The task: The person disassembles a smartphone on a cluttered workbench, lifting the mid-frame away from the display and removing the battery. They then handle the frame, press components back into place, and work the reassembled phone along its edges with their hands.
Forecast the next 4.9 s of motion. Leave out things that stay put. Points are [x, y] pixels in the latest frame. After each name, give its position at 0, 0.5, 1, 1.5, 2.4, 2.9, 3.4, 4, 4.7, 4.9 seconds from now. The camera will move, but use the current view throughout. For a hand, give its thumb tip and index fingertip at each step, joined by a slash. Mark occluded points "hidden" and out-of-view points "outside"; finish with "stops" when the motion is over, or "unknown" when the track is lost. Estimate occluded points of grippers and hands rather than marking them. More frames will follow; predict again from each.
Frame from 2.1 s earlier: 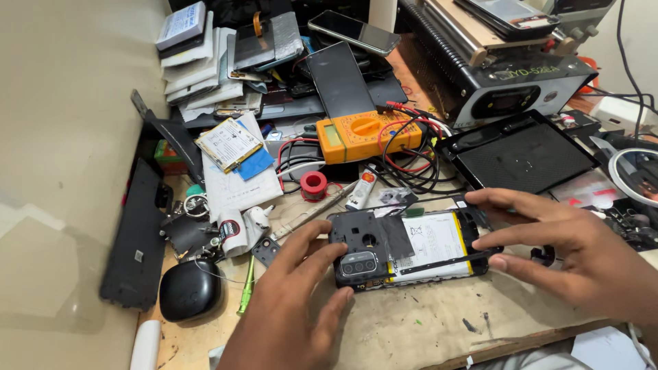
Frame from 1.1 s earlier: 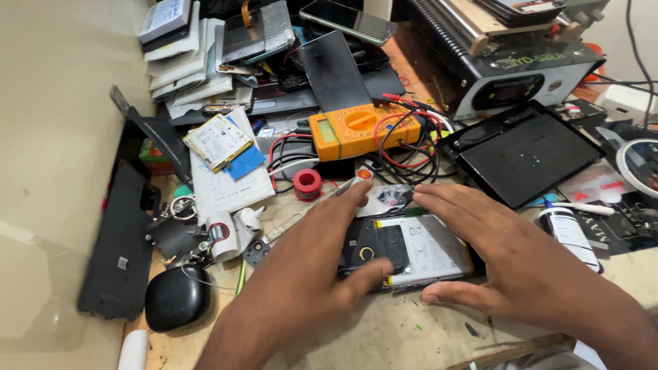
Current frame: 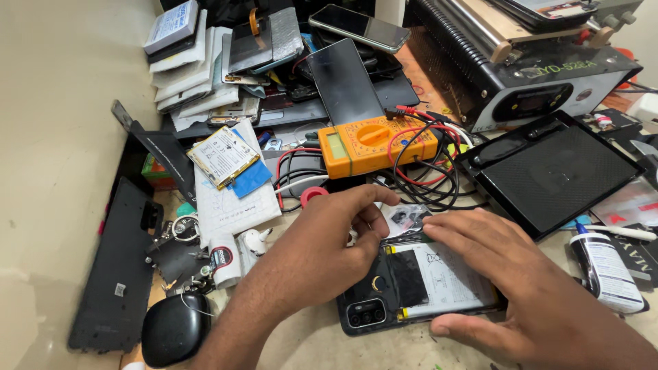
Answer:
black plastic phone mid-frame: [419, 286] [422, 283] [420, 287] [413, 350] [415, 364] stops
left hand: [373, 236]/[393, 205] [385, 274]/[376, 209] [378, 283]/[370, 263] outside outside outside outside outside outside outside
right hand: [440, 330]/[431, 227] [442, 331]/[436, 222] [449, 333]/[464, 247] outside/[444, 355] outside outside outside outside outside outside

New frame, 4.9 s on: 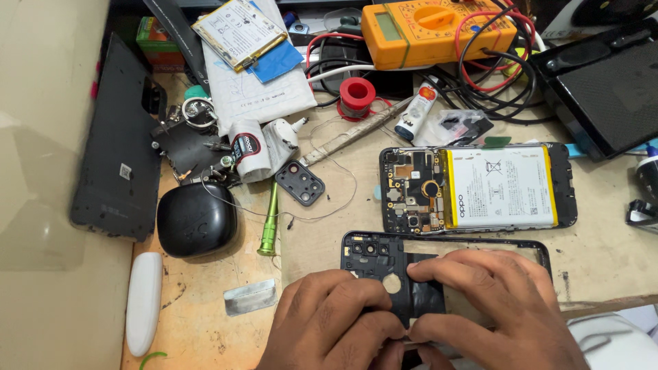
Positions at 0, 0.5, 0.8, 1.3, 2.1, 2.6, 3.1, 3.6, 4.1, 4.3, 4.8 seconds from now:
black plastic phone mid-frame: [443, 288] [442, 288] [441, 290] [440, 289] [438, 288] [440, 289] [443, 289] [434, 290] [437, 287] [458, 297] [458, 297]
opened smartphone body with white and yellow battery: [477, 188] [477, 188] [477, 188] [477, 188] [477, 188] [477, 188] [477, 188] [477, 188] [477, 188] [464, 196] [480, 179]
left hand: [395, 346]/[389, 327] [401, 358]/[394, 338] [398, 354]/[400, 335] [401, 340]/[395, 328] [395, 345]/[395, 326] [398, 340]/[395, 329] [404, 328]/[404, 321] [405, 331]/[399, 324] [389, 333]/[391, 306] [410, 255]/[379, 199] [419, 182]/[395, 130]
right hand: [429, 353]/[425, 328] [424, 357]/[428, 327] [430, 352]/[433, 330] [434, 355]/[429, 335] [428, 351]/[429, 338] [467, 328]/[470, 317] [323, 263]/[318, 253] [357, 252]/[336, 240] [489, 185]/[485, 161] [481, 192]/[478, 168] [499, 177]/[501, 146]

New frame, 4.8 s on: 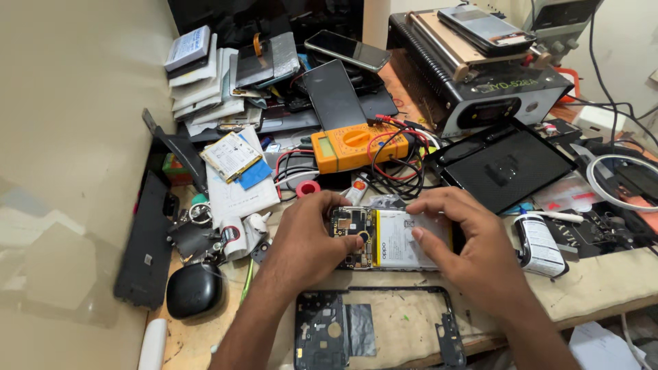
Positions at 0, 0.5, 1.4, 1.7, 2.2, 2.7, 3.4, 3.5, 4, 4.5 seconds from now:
opened smartphone body with white and yellow battery: [394, 238] [394, 248] [380, 244] [378, 243] [376, 242] [376, 243] [382, 242] stops
left hand: [362, 244]/[345, 207] [363, 268]/[352, 234] [369, 257]/[360, 227] [369, 255]/[366, 225] [371, 255]/[371, 227] [371, 254]/[371, 227] [370, 272]/[391, 229] [371, 273]/[389, 231] [371, 262]/[380, 225] [368, 259]/[378, 229]
right hand: [416, 235]/[413, 213] [416, 252]/[416, 224] [403, 254]/[404, 226] [403, 252]/[404, 224] [405, 253]/[405, 223] [405, 256]/[405, 224] [403, 259]/[404, 224] [403, 260]/[404, 225] [411, 258]/[410, 220] [410, 260]/[408, 224]

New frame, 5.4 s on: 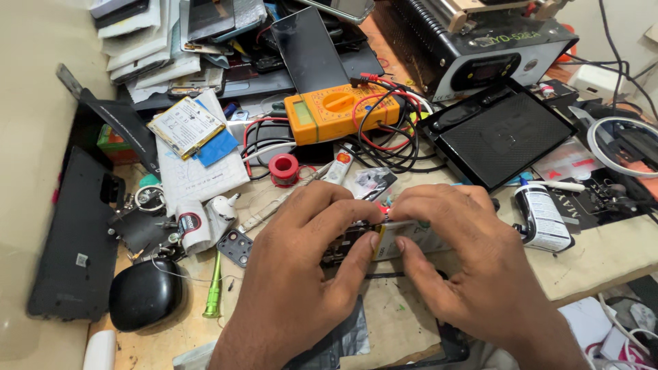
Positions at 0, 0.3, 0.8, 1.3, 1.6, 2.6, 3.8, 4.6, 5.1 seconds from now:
opened smartphone body with white and yellow battery: [396, 236] [396, 237] [396, 238] [399, 235] [400, 233] [403, 230] [409, 233] [411, 233] [414, 235]
left hand: [371, 242]/[370, 215] [377, 240]/[374, 214] [376, 240]/[375, 211] [376, 241]/[375, 213] [374, 240]/[373, 208] [379, 239]/[372, 198] [379, 242]/[372, 203] [382, 244]/[375, 207] [382, 249]/[378, 216]
right hand: [405, 246]/[400, 207] [404, 247]/[400, 210] [404, 247]/[400, 210] [405, 244]/[402, 209] [407, 241]/[405, 205] [409, 239]/[405, 211] [404, 228]/[401, 211] [405, 231]/[406, 209] [406, 233]/[406, 215]

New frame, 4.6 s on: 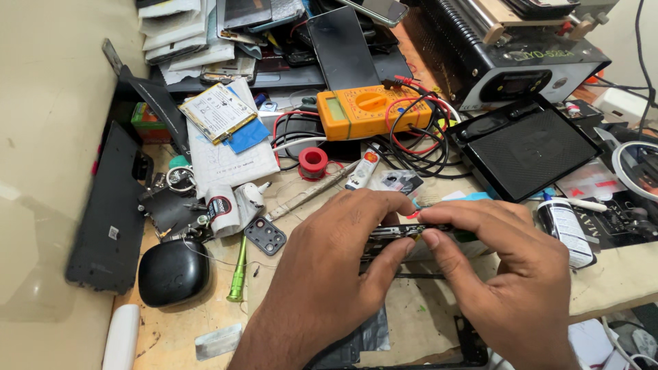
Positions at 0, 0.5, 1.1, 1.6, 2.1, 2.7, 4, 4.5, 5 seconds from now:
opened smartphone body with white and yellow battery: [437, 238] [440, 240] [444, 245] [447, 245] [452, 236] [445, 240] stops
left hand: [407, 247]/[405, 210] [408, 251]/[406, 218] [410, 257]/[408, 230] [410, 255]/[405, 218] [408, 250]/[413, 215] [411, 247]/[406, 194] [406, 247]/[396, 205] [406, 249]/[395, 208] [403, 252]/[393, 212]
right hand: [429, 236]/[432, 215] [429, 239]/[431, 221] [433, 246]/[429, 224] [438, 245]/[429, 224] [451, 239]/[435, 201] [427, 369]/[409, 337] outside/[398, 367] outside/[392, 361] [396, 369]/[391, 359]

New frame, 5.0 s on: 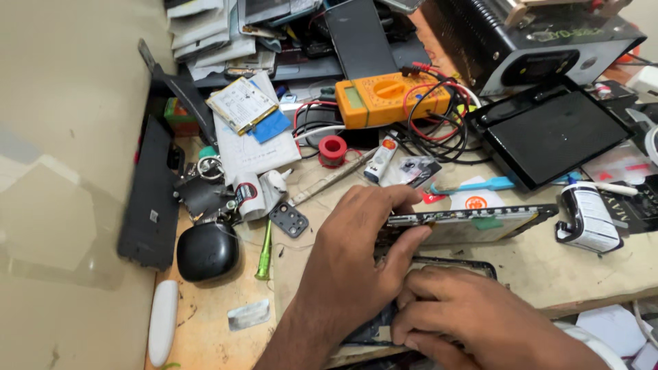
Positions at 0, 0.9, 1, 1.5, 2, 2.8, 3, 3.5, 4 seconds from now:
right hand: [416, 349]/[410, 339] [411, 335]/[402, 324] [417, 346]/[399, 330] [419, 361]/[414, 343] [423, 357]/[409, 335] [420, 361]/[416, 342] [419, 341]/[422, 326] [415, 356]/[410, 337] [416, 347]/[415, 333]

